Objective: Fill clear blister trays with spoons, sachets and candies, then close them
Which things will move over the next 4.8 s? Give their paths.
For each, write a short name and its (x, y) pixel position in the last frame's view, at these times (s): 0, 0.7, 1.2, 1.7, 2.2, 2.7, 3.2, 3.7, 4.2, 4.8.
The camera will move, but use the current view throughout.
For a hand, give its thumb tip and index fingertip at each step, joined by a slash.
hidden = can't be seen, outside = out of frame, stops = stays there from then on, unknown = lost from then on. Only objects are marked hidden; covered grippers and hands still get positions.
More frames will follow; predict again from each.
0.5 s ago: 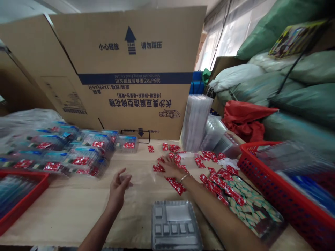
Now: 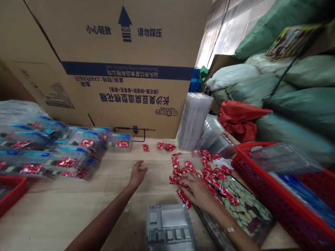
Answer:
stack of clear blister trays: (170, 227) (171, 231) (170, 235) (172, 233) (182, 247) (181, 243) (183, 234) (179, 229) hidden hidden
clear blister tray: hidden hidden (166, 213) (137, 194) (162, 195) (154, 195) (153, 189) stops
clear blister tray: hidden hidden hidden hidden hidden hidden hidden (137, 186) (130, 184) (123, 182)
left hand: (149, 166)/(144, 162) outside/(168, 226) outside/(174, 233) (126, 197)/(126, 188) (146, 191)/(152, 190) (155, 196)/(156, 184) outside/(186, 235) (136, 190)/(128, 176) unknown
right hand: (181, 193)/(177, 189) outside/(179, 250) (180, 242)/(178, 249) outside outside outside outside (170, 161)/(169, 155) (163, 145)/(164, 144) unknown

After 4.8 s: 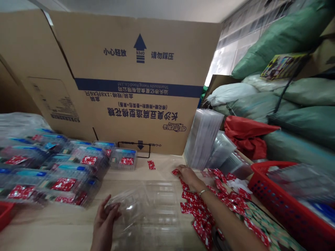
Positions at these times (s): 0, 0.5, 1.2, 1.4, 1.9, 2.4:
clear blister tray: (128, 211) (130, 207) (129, 210) (133, 206) (133, 206) (131, 203)

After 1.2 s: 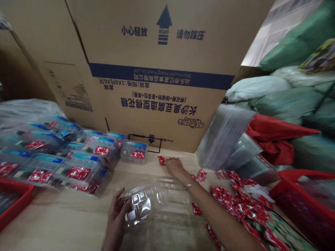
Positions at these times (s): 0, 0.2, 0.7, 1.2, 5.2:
clear blister tray: (141, 205) (145, 201) (145, 201) (143, 198) hidden
right hand: (168, 168)/(169, 166) (158, 163)/(160, 160) (197, 178)/(194, 177) (187, 170)/(186, 171) outside

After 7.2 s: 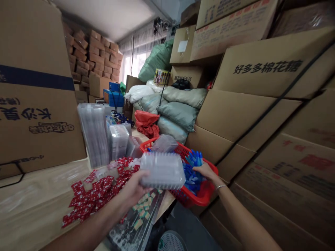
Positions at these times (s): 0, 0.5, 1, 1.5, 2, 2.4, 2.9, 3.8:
stack of clear blister trays: (162, 171) (179, 168) hidden hidden hidden hidden hidden hidden
bunch of blue spoons: (194, 162) (193, 160) outside outside (58, 250) (69, 247) outside outside
left hand: (148, 174)/(149, 171) (175, 171)/(167, 161) outside outside unknown
right hand: (194, 168)/(192, 164) (186, 170)/(185, 165) outside outside outside outside outside outside

